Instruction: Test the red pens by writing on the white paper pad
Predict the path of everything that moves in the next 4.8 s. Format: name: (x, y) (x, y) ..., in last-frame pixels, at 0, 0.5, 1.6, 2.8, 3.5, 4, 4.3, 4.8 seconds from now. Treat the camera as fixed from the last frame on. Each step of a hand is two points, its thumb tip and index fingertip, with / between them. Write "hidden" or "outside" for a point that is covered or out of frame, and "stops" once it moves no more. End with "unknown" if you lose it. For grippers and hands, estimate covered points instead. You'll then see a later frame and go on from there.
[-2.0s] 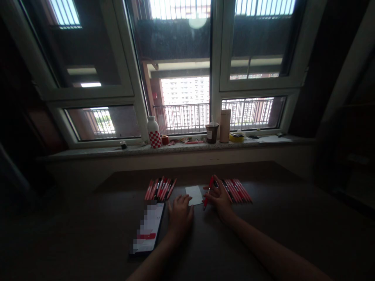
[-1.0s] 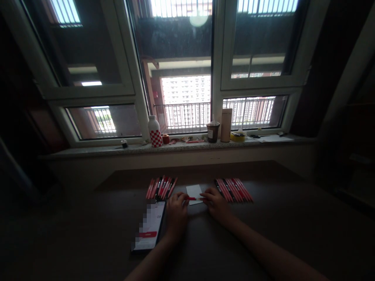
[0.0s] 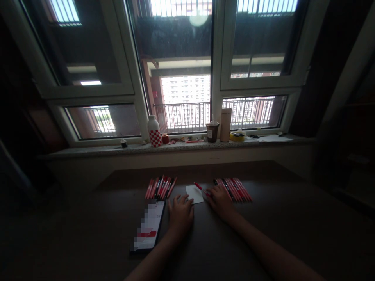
red pen with cap: (201, 189) (212, 186) (212, 185) (214, 185) (216, 185) stops
right hand: (209, 195)/(206, 191) (215, 194)/(213, 190) (215, 194)/(213, 190) (217, 192)/(217, 191) (219, 190)/(219, 190) (210, 196)/(204, 193) (205, 202)/(201, 203) (204, 202)/(199, 200)

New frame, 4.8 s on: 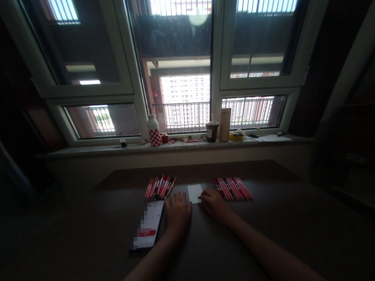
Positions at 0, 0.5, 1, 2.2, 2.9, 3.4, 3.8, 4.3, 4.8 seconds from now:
light red pen: (172, 186) (172, 185) (177, 186) (183, 189) (183, 189) (190, 187) (194, 191) (195, 198) (196, 199)
left hand: (189, 202)/(185, 193) (187, 199)/(175, 191) (186, 199)/(176, 191) (181, 201)/(182, 197) (179, 200)/(180, 196) (180, 199)/(184, 195) (183, 200)/(187, 198) (186, 200)/(191, 198) (192, 202)/(194, 200)

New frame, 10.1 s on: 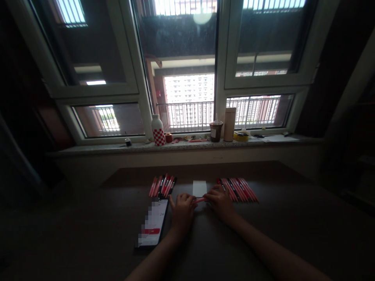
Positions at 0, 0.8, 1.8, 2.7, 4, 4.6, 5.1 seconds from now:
light red pen: (200, 199) (200, 200) (204, 196) (208, 192) (205, 200) stops
thin pen refill: hidden hidden (197, 198) (197, 194) (190, 190) stops
right hand: (205, 200)/(202, 198) (205, 199)/(202, 197) (208, 194)/(206, 194) (211, 191)/(210, 191) (207, 197)/(206, 198) (208, 197)/(205, 197) (211, 196)/(207, 196)

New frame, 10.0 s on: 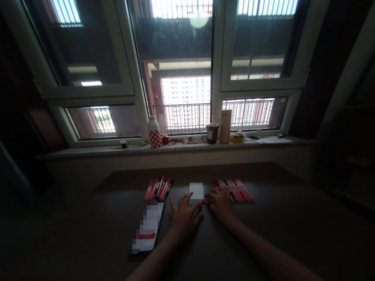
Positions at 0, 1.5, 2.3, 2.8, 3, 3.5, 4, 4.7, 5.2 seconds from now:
thin pen refill: (186, 193) (186, 193) (186, 193) (186, 193) (186, 193) (185, 196) (185, 196) (195, 199) (196, 201)
left hand: (202, 213)/(202, 203) (199, 210)/(200, 204) (199, 207)/(198, 198) (197, 207)/(197, 198) (190, 205)/(189, 198) (186, 205)/(187, 202) (185, 203)/(187, 198) (191, 204)/(196, 202) (193, 204)/(195, 202)
right hand: (212, 200)/(205, 198) (210, 204)/(203, 203) (207, 199)/(203, 198) (207, 199)/(203, 197) (210, 199)/(204, 196) (210, 200)/(204, 196) (211, 199)/(205, 196) (203, 201)/(199, 197) (202, 203)/(199, 202)

